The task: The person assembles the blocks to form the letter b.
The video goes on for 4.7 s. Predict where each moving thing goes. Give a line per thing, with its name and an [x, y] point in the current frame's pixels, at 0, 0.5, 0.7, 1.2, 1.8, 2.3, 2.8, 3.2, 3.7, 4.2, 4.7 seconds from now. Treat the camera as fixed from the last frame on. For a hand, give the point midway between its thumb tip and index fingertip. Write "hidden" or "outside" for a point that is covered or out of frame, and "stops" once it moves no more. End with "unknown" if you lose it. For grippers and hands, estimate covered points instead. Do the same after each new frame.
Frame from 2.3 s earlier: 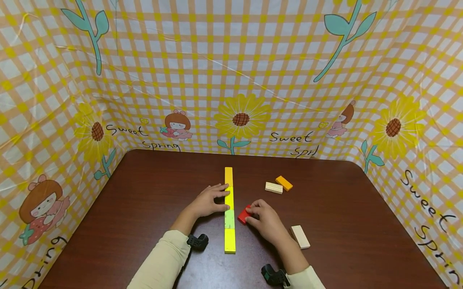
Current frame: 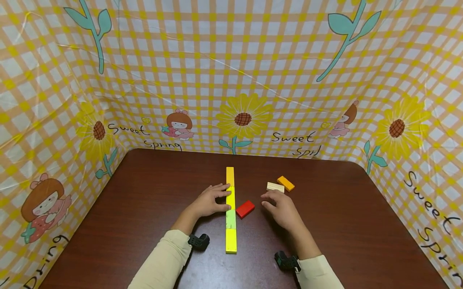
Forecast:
cream block: [276, 187] [276, 187] [276, 187] [276, 187] [276, 187] [276, 187] [272, 188] [272, 189] [270, 194] [269, 199] [267, 208]
right hand: [273, 199] [258, 207] [257, 208] [258, 210] [259, 208] [279, 191] [284, 190] [284, 192] [284, 195] [283, 201] [282, 210]

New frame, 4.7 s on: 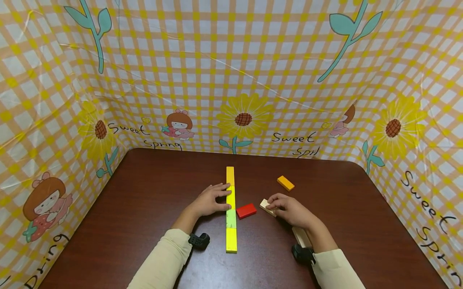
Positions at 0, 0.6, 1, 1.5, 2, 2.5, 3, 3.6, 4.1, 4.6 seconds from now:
right hand: [282, 209] [281, 215] [279, 214] [279, 213] [279, 213] [291, 216] [307, 229] [307, 234] [295, 217] [279, 213]

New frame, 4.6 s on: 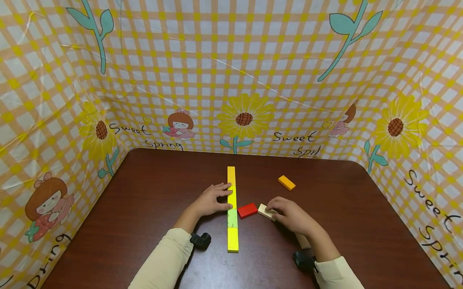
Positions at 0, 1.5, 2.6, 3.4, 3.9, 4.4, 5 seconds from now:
right hand: [280, 213] [279, 214] [279, 218] [279, 219] [278, 220] [282, 219] [306, 226]

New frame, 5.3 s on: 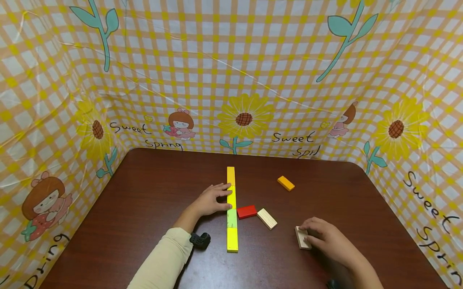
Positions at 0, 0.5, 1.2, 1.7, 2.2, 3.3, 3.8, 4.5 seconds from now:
beige wooden block: [302, 238] [302, 238] [293, 239] [287, 240] [281, 241] [272, 241] stops
right hand: [312, 233] [314, 239] [304, 241] [297, 242] [291, 242] [282, 244] [281, 244] [289, 235]

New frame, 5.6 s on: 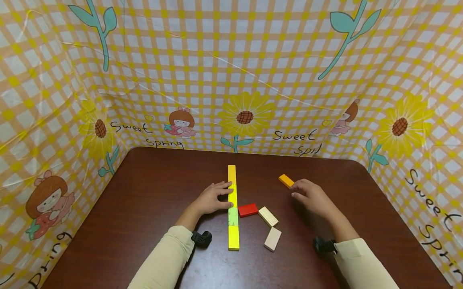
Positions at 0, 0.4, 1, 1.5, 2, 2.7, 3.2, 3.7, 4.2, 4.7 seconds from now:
orange block: [287, 181] [285, 180] [285, 180] [284, 181] [283, 182] [284, 186] [279, 190] [276, 194] [273, 197] [269, 202]
right hand: [302, 191] [298, 184] [297, 182] [297, 183] [297, 184] [298, 188] [293, 192] [289, 196] [286, 201] [282, 206]

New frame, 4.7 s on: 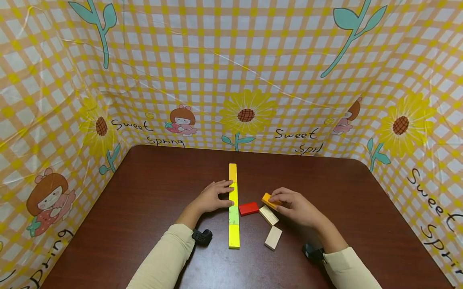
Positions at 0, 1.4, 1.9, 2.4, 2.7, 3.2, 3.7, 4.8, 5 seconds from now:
orange block: [270, 201] [256, 223] [253, 232] [251, 239] [251, 242] [249, 245] stops
right hand: [283, 205] [271, 228] [268, 235] [265, 241] [264, 242] [263, 247] [275, 239] [286, 231] [286, 231]

